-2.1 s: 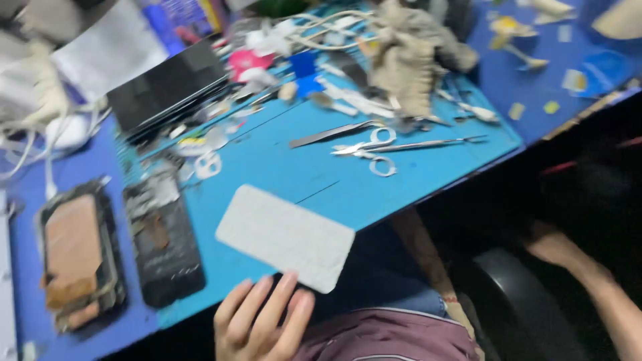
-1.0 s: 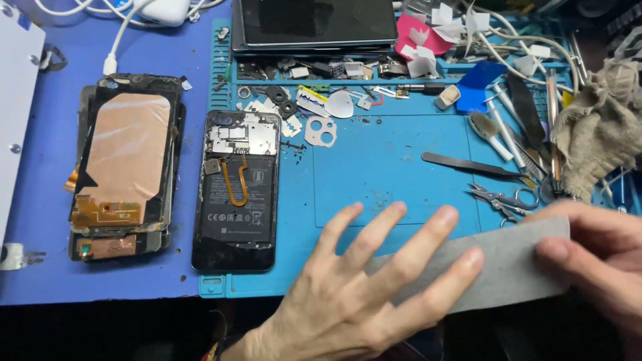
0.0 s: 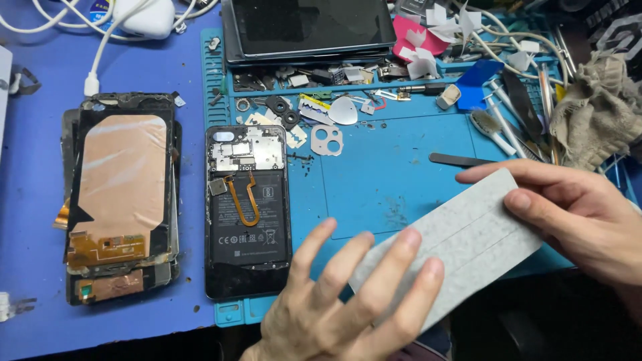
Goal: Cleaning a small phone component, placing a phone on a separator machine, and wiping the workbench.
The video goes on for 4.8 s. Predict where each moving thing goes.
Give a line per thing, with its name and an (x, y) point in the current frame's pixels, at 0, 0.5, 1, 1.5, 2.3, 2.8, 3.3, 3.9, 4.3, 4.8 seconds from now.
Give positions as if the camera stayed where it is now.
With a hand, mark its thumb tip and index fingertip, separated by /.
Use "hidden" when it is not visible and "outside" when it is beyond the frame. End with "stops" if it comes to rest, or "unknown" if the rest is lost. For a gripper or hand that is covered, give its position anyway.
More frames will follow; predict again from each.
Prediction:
pale gray phone-shaped sheet: (446, 254) (413, 279) (403, 279) (403, 275) (414, 273) stops
small white camera cutout plate: (326, 139) (326, 139) (326, 139) (333, 132) (442, 166) (479, 234) (444, 273) (437, 212) (436, 236) (435, 269)
left hand: (415, 280)/(426, 257) (408, 333)/(419, 311) (392, 322)/(403, 300) (392, 314)/(401, 298) (420, 304)/(432, 286) (417, 327)/(427, 301) (411, 330)/(417, 301) stops
right hand: (501, 195)/(467, 184) (400, 178)/(407, 145) (337, 118)/(340, 104) (315, 141)/(337, 130) (442, 194)/(421, 157) (513, 263)/(477, 241) (483, 307)/(437, 268) (469, 272)/(430, 238) (467, 266)/(435, 236) (465, 289)/(432, 269)

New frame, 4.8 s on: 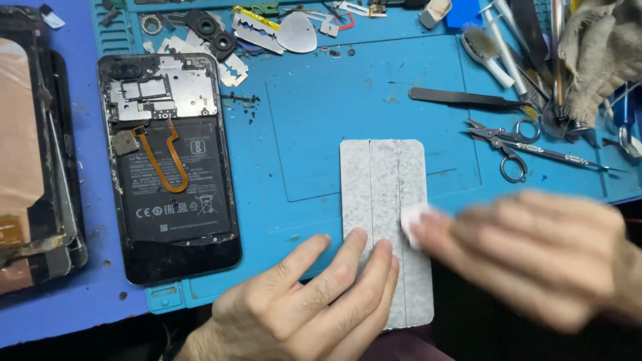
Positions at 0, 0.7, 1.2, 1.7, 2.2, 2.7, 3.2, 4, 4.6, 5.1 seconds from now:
small white camera cutout plate: (415, 224) (420, 232) (422, 245) (419, 187) (400, 162) (400, 264) (376, 156) (369, 262) (353, 232) (357, 224)
left hand: (382, 302)/(394, 266) (379, 297)/(390, 263) (382, 295)/(390, 263) (382, 300)/(384, 278) (376, 310)/(365, 302) (373, 309)/(358, 303) (370, 319)/(353, 311) (370, 328)/(347, 322) (359, 329)/(343, 321) (358, 327)/(344, 318)
right hand: (448, 246)/(411, 225) (465, 278)/(415, 236) (461, 263)/(416, 223) (443, 196)/(422, 185) (429, 212)/(397, 191) (427, 254)/(399, 221) (384, 195)/(378, 181) (400, 277)/(369, 241) (384, 241)/(357, 211) (369, 214)/(354, 197)

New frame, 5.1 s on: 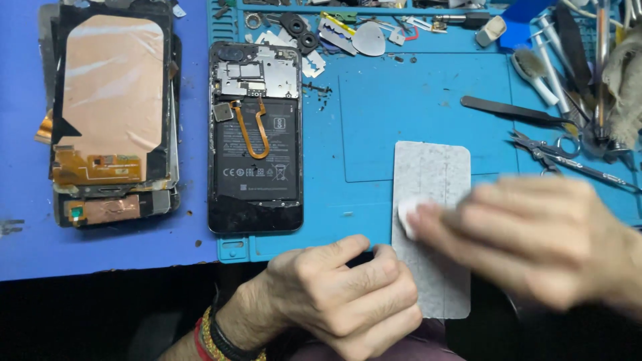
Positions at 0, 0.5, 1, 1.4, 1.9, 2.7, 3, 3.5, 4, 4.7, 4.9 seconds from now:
pale gray phone-shaped sheet: (431, 229) (431, 232) (430, 231) (438, 226) (439, 228) (445, 227) (448, 233) (447, 225) (446, 222) (460, 228) (450, 236)
small white camera cutout plate: (412, 215) (404, 152) (405, 230) (437, 150) (448, 238) (471, 219) (477, 179) (466, 255) hidden hidden hidden
left hand: (408, 301)/(388, 300) (408, 307)/(381, 309) (411, 306)/(381, 312) (410, 301)/(379, 309) (416, 295)/(380, 309) (419, 288)/(380, 308) (424, 294)/(377, 312) (424, 291)/(384, 310) (421, 286)/(381, 311) (431, 284)/(387, 305) (412, 259)/(384, 281)
right hand: (422, 209)/(410, 193) (412, 198)/(404, 185) (431, 238)/(412, 212) (438, 204)/(432, 192) (482, 259)/(451, 229) (487, 219)/(477, 203) (486, 185)/(481, 177) (504, 277)/(471, 241) (585, 249)/(573, 246) (402, 283)/(392, 273) (423, 307)/(413, 289)

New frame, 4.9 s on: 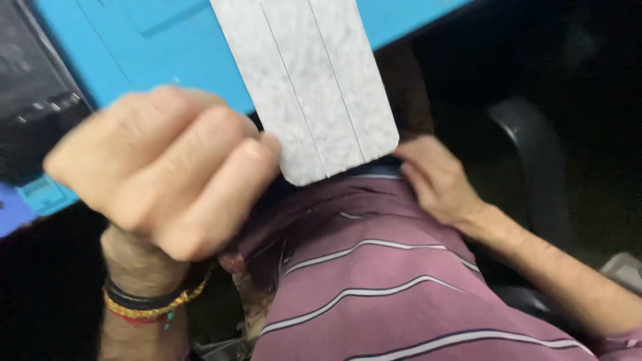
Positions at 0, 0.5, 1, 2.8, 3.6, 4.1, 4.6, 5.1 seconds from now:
pale gray phone-shaped sheet: (299, 55) (321, 115) (314, 110) (327, 120) (286, 37) (240, 37) (244, 48) (246, 42)
left hand: (236, 114)/(243, 165) (208, 110)/(212, 182) (228, 96)/(230, 144) (210, 104)/(186, 167) (268, 149)/(285, 128) (228, 122)/(249, 150) (247, 124)/(270, 97) (247, 116)/(270, 104)
right hand: (397, 177)/(380, 164) (388, 224)/(377, 210) (360, 221)/(341, 212) (376, 131)/(372, 120) (429, 137)/(417, 122) (436, 138)/(456, 132) outside outside

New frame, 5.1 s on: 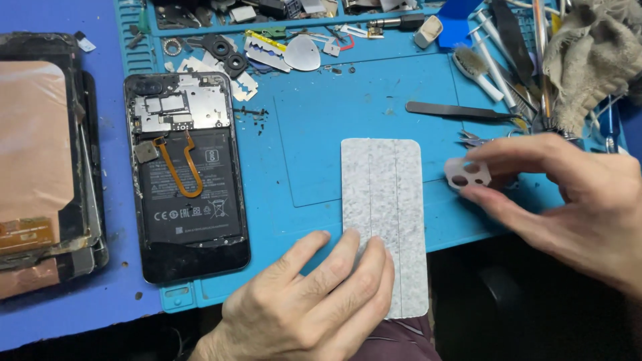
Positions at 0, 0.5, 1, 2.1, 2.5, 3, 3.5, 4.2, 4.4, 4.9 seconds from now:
pale gray phone-shaped sheet: (385, 228) (384, 230) (377, 233) (377, 210) (376, 208) (378, 211) (378, 209) (379, 210) (382, 212) (390, 216)
small white camera cutout plate: (467, 173) (461, 180) (442, 180) (378, 255) (361, 224) (354, 168) (351, 233) (350, 219) (359, 241) (374, 136)
left hand: (383, 278)/(385, 263) (383, 282)/(384, 267) (379, 290)/(379, 268) (365, 321)/(363, 305) (366, 331)/(348, 326) (359, 325)/(344, 328) (365, 338)/(345, 332) (362, 335)/(340, 334) (364, 328)/(340, 331) (369, 323)/(341, 333)
right hand: (462, 196)/(471, 148) (520, 201)/(478, 176) (475, 223)/(439, 186) (418, 280)/(375, 245) (394, 259)/(362, 223) (368, 205)/(357, 188) (382, 259)/(354, 225) (376, 239)/(357, 218) (380, 234)/(364, 214) (392, 192)/(374, 177)

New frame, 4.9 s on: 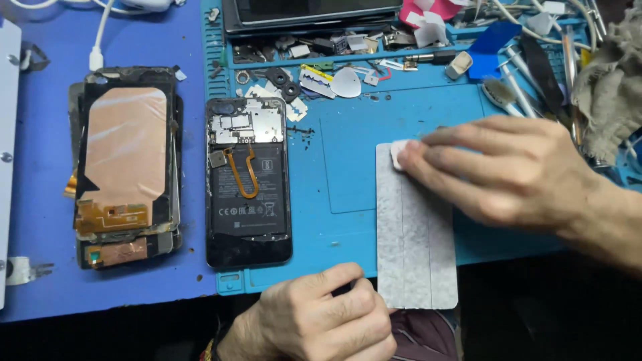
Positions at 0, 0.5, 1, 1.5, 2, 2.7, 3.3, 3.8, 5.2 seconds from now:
pale gray phone-shaped sheet: (415, 225) (416, 222) (415, 223) (420, 227) (448, 277) (425, 185) (413, 188) (519, 242) (415, 221)
small white camera cutout plate: (403, 154) (390, 257) (391, 204) (503, 194) (529, 204) (548, 197) (538, 195) (534, 185) (433, 250)
left hand: (393, 317)/(367, 328) (392, 319)/(371, 325) (390, 318)/(367, 325) (412, 303)/(422, 288) (484, 319)/(490, 310) (432, 173)/(454, 153) (354, 187)/(400, 149) (535, 299)/(551, 271) (424, 309)/(437, 281)
right hand: (418, 203)/(402, 189) (415, 256)/(395, 235) (410, 222)/(399, 209) (517, 216)/(497, 192) (542, 201)/(543, 194) (568, 196)/(566, 187) (557, 202)/(548, 180) (551, 193)/(546, 169) (467, 293)/(424, 256)

